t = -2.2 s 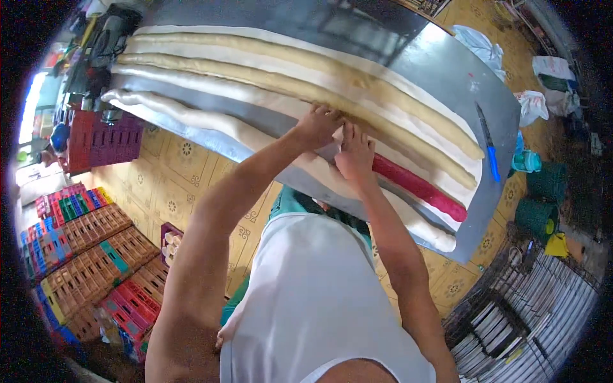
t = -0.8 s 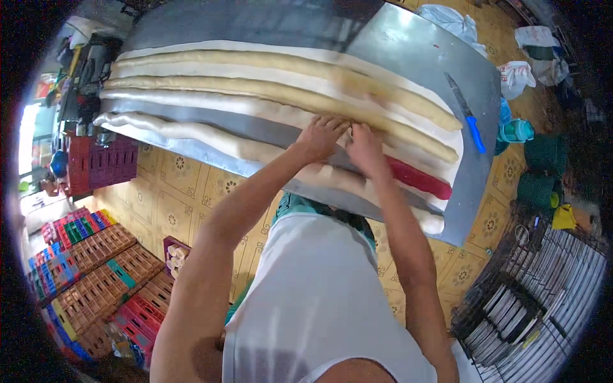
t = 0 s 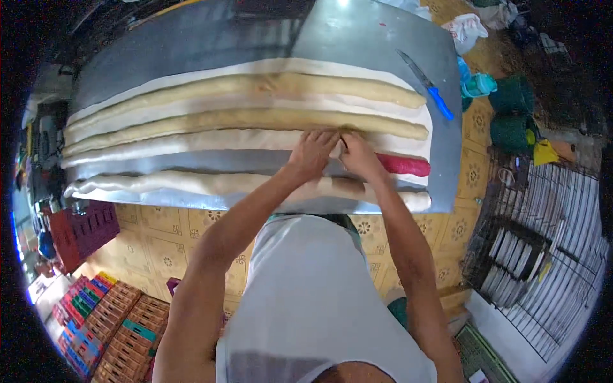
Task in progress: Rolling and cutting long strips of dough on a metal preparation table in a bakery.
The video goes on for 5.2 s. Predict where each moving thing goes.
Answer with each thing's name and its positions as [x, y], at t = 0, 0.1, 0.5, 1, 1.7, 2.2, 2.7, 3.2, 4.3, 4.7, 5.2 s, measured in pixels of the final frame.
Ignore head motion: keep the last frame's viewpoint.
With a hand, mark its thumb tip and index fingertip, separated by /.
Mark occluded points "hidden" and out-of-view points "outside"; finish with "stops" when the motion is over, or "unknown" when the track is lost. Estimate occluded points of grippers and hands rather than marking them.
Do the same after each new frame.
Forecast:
long dough roll with red filling: [235, 140] [234, 141] [237, 141] [241, 136] [244, 140] [250, 141] [258, 136] [267, 140] [266, 141] [270, 138] [274, 136]
left hand: [329, 160]/[336, 137] [331, 158]/[337, 134] [337, 158]/[344, 135] [343, 158]/[348, 131] [363, 163]/[371, 138] [371, 163]/[379, 140] [379, 167]/[383, 137] [394, 170]/[403, 147] [399, 174]/[409, 149] [402, 171]/[409, 146] [410, 174]/[418, 149]
right hand: [342, 161]/[339, 140] [344, 157]/[344, 133] [349, 164]/[347, 141] [354, 161]/[358, 140] [372, 162]/[372, 141] [380, 169]/[384, 144] [396, 163]/[398, 145] [405, 166]/[407, 146] [416, 150]/[416, 148] [423, 171]/[425, 157] [425, 170]/[427, 155]

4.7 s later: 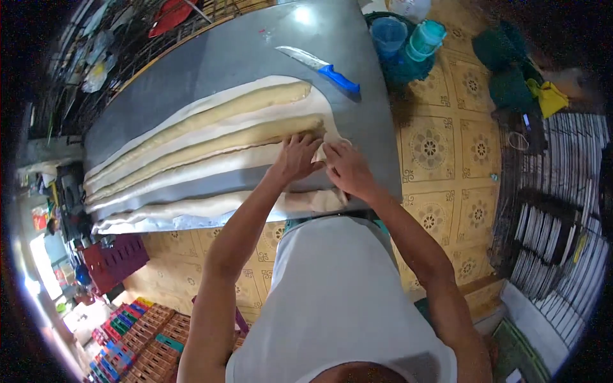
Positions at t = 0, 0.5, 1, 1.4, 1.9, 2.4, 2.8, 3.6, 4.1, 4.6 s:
blue-handled knife: [321, 67] [321, 67] [321, 67] [321, 67] [321, 67] [321, 67] [321, 67] [319, 69] [319, 54] [250, 133]
long dough roll with red filling: [193, 170] [195, 168] [204, 166] [209, 164] [206, 166] [201, 167] [210, 166] [180, 173] [189, 145] [189, 145]
left hand: [319, 167]/[320, 138] [328, 168]/[330, 137] [330, 164]/[331, 139] [327, 162]/[326, 135] [336, 165]/[337, 138] [334, 161]/[336, 136] [338, 153]/[337, 139] [352, 142]/[351, 133] [274, 266]/[270, 266] [265, 269]/[264, 265]
right hand: [332, 162]/[328, 145] [338, 159]/[338, 141] [340, 141]/[344, 135] [347, 145]/[346, 132] [336, 146]/[337, 133] [341, 156]/[343, 136] [354, 146]/[356, 129] [348, 91]/[347, 71] [344, 68]/[343, 60] [247, 148]/[254, 141]

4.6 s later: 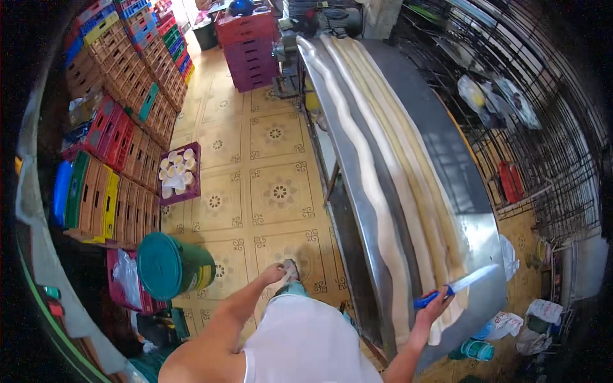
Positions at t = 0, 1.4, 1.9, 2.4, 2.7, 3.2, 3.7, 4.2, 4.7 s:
blue-handled knife: [454, 287] [347, 84] [342, 51] [336, 51] [349, 65] [372, 107] [391, 142] [422, 224] [436, 308]
left hand: [285, 272]/[283, 267] [306, 79]/[304, 77] [332, 50]/[328, 44] [328, 48]/[323, 41] [311, 54]/[307, 46] [241, 216]/[238, 220] [261, 188]/[260, 187] [233, 314]/[234, 315] [301, 308]/[298, 303]
right hand: [445, 287]/[444, 287] [346, 91]/[353, 80] [342, 56]/[343, 48] [337, 53]/[334, 47] [354, 71]/[349, 64] [373, 112]/[370, 101] [396, 150]/[390, 138] [428, 234]/[423, 216] [438, 319]/[439, 302]

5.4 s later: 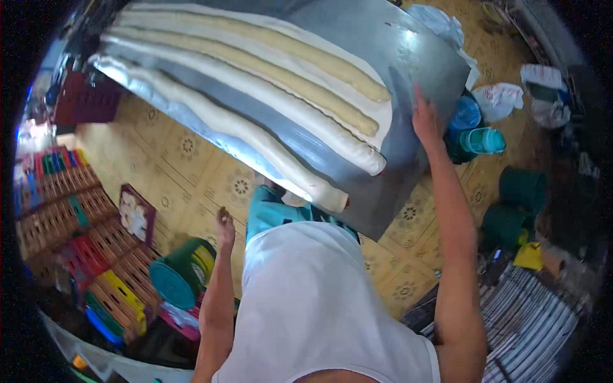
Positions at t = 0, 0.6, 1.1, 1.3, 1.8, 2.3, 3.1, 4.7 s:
blue-handled knife: [417, 91] [404, 77] stops
long dough roll with red filling: [245, 83] [234, 74] [216, 61] [204, 53] [194, 57] [192, 57] [169, 48] [131, 53]
left hand: [231, 216]/[227, 208] [322, 154]/[339, 131] [314, 165]/[318, 147] [303, 150]/[318, 119] [238, 96]/[251, 75] [227, 114]/[237, 99] [191, 61]/[199, 47] [136, 64]/[143, 46]
right hand: [417, 112]/[418, 90] [349, 165]/[363, 145] [334, 175]/[349, 160] [325, 166]/[345, 150] [263, 108]/[278, 87] [248, 125]/[262, 112] [202, 69]/[212, 53] [142, 64]/[147, 47]

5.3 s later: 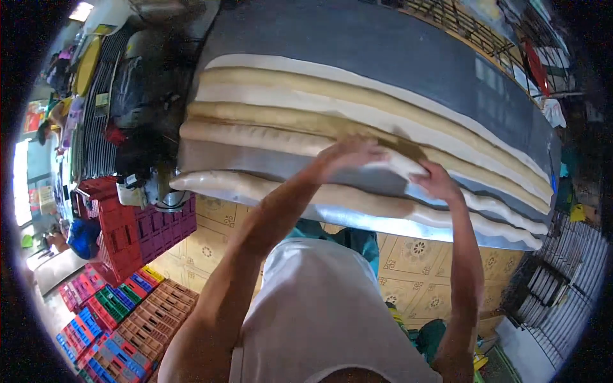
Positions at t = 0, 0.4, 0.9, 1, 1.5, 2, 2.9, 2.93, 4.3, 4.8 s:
long dough roll with red filling: [412, 172] [393, 187] [366, 173] [365, 175] [303, 167] [298, 162] [384, 190] stops
long yellow filling strip on white dough: [412, 150] [412, 150] [412, 150] [412, 150] [412, 150] [412, 150] [315, 123] [314, 123] [334, 128] [341, 129]
left hand: [381, 163]/[372, 150] [333, 176]/[335, 139] [306, 149]/[301, 128] [304, 174]/[306, 152] [220, 151]/[217, 126] [198, 179]/[202, 156] [202, 120]/[202, 119] [201, 120]/[202, 118] [204, 117]/[209, 98] [209, 112]/[213, 93]
right hand: [407, 176]/[409, 161] [367, 187]/[376, 164] [316, 159]/[318, 137] [316, 181]/[313, 157] [240, 156]/[242, 131] [229, 176]/[227, 156] [201, 120]/[197, 108] [203, 118]/[199, 106] [215, 113]/[215, 102] [219, 115]/[221, 100]

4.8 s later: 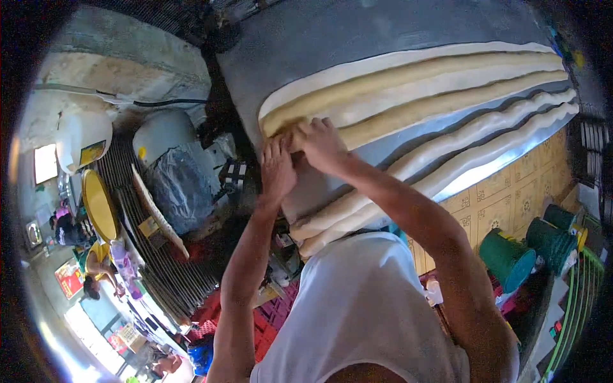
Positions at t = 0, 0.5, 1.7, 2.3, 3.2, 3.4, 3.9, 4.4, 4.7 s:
long yellow filling strip on white dough: [441, 104] [442, 104] [432, 104] [445, 103] [435, 102] [439, 104] [447, 99] [448, 95] [450, 94]
left hand: [292, 158]/[283, 136] [309, 154]/[302, 126] [354, 139]/[340, 111] [382, 130]/[374, 101] [399, 120]/[389, 92] [412, 124]/[406, 93] [428, 113]/[426, 85] [429, 108]/[422, 79] [435, 106]/[429, 79]
right hand: [310, 153]/[300, 138] [322, 137]/[315, 127] [361, 137]/[348, 124] [387, 110]/[378, 96] [410, 120]/[396, 96] [415, 111]/[408, 95] [431, 115]/[418, 94] [455, 98]/[451, 78] [450, 94]/[447, 78]

